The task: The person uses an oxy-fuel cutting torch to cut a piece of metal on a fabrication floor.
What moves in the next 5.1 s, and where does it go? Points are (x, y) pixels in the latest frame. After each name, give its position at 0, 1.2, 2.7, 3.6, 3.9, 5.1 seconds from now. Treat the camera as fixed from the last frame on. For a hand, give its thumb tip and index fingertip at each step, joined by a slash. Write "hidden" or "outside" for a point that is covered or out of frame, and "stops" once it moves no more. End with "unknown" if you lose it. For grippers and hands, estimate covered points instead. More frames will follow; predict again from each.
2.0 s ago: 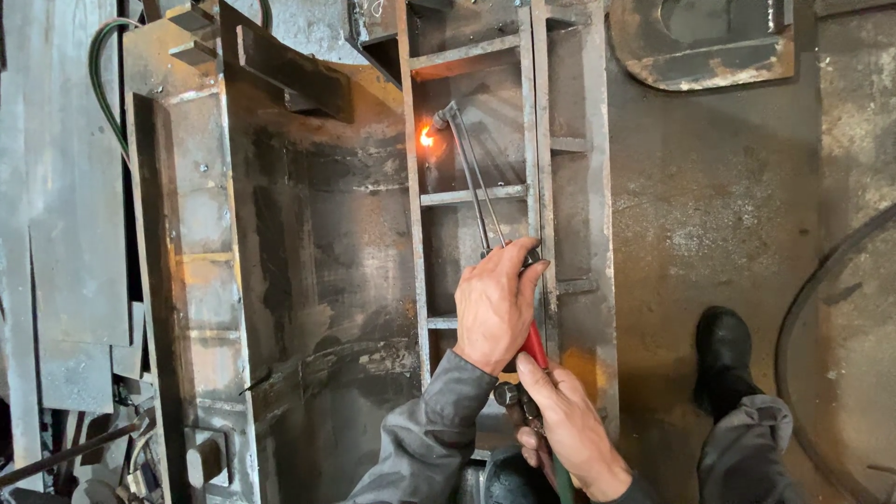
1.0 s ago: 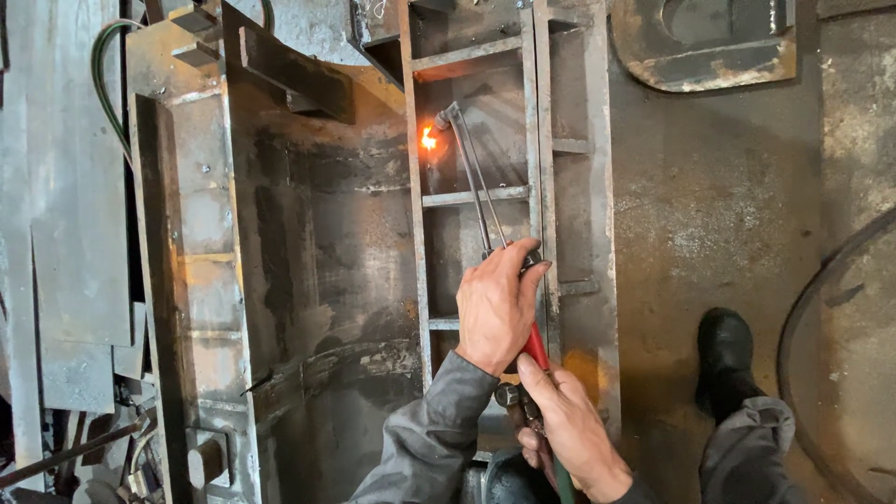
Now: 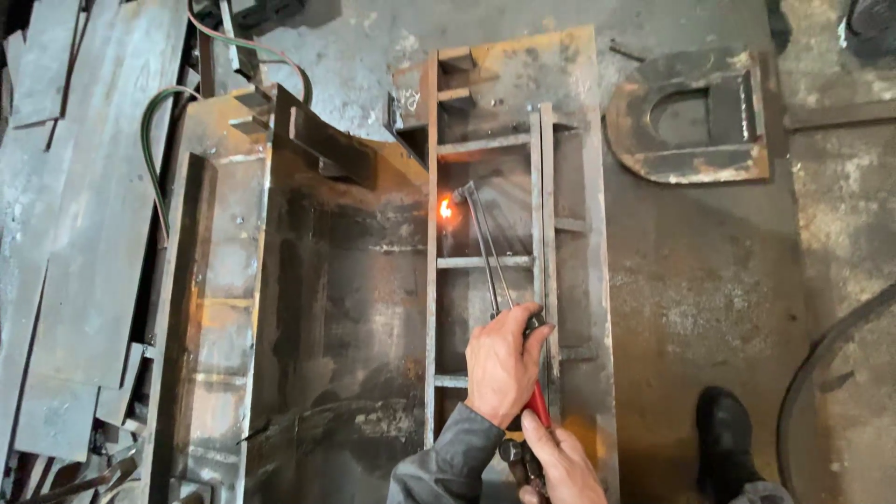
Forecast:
right hand: (533, 416)/(519, 429) (526, 409)/(525, 446) (522, 405)/(516, 442) (525, 407)/(511, 442) (522, 406)/(505, 444) (524, 406)/(506, 435)

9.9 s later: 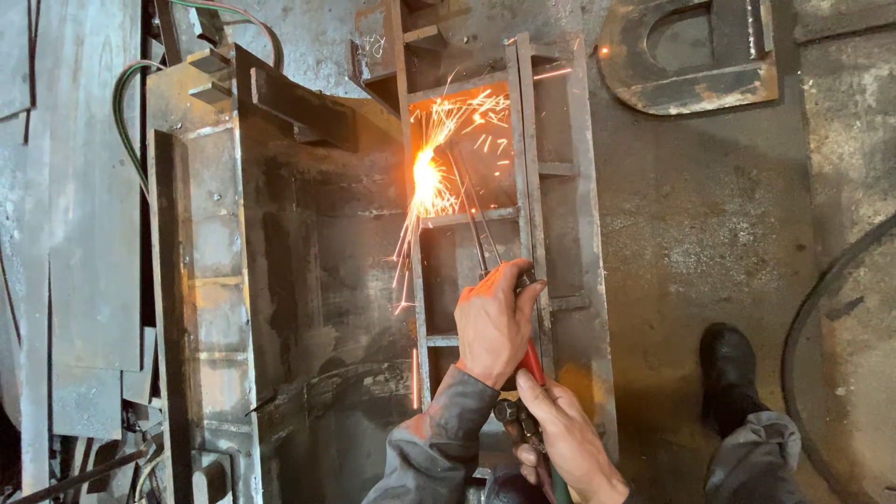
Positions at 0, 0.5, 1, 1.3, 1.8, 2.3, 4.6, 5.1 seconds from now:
oxy-fuel cutting torch with red handle: (508, 304) (509, 303) (510, 303) (510, 303) (509, 302) (510, 302) (527, 272) (541, 273)
left hand: (539, 285)/(527, 265) (540, 285)/(526, 266) (540, 284)/(527, 266) (539, 283)/(526, 265) (538, 282)/(527, 264) (539, 283)/(527, 265) (598, 329)/(572, 297) (597, 323)/(570, 295)

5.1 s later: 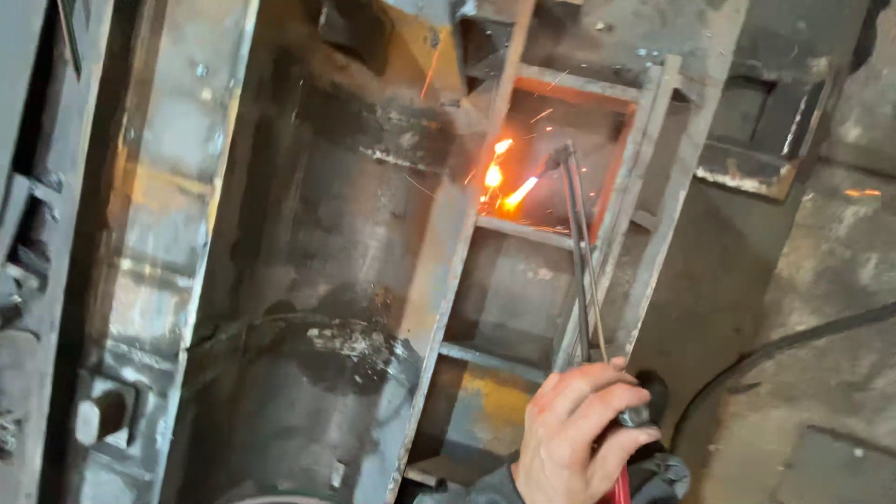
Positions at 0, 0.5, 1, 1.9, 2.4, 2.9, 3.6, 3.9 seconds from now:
oxy-fuel cutting torch with red handle: (596, 350) (595, 425) (621, 392) (625, 392) (633, 377) (679, 378) (658, 380) (659, 381)
left hand: (654, 437)/(637, 398) (616, 453)/(598, 415) (595, 411)/(593, 386) (596, 399)/(603, 368) (586, 402)/(598, 370) (587, 406)/(599, 374) stops

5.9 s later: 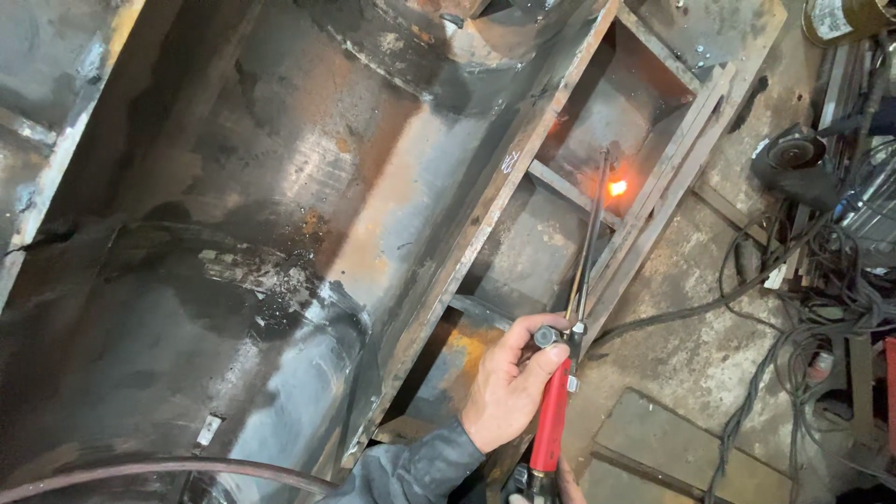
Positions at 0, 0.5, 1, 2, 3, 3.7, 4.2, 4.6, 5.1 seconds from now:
left hand: (561, 352)/(566, 325) (556, 354)/(560, 329) (553, 348)/(555, 326) (546, 338)/(552, 320) (541, 333)/(548, 320) stops

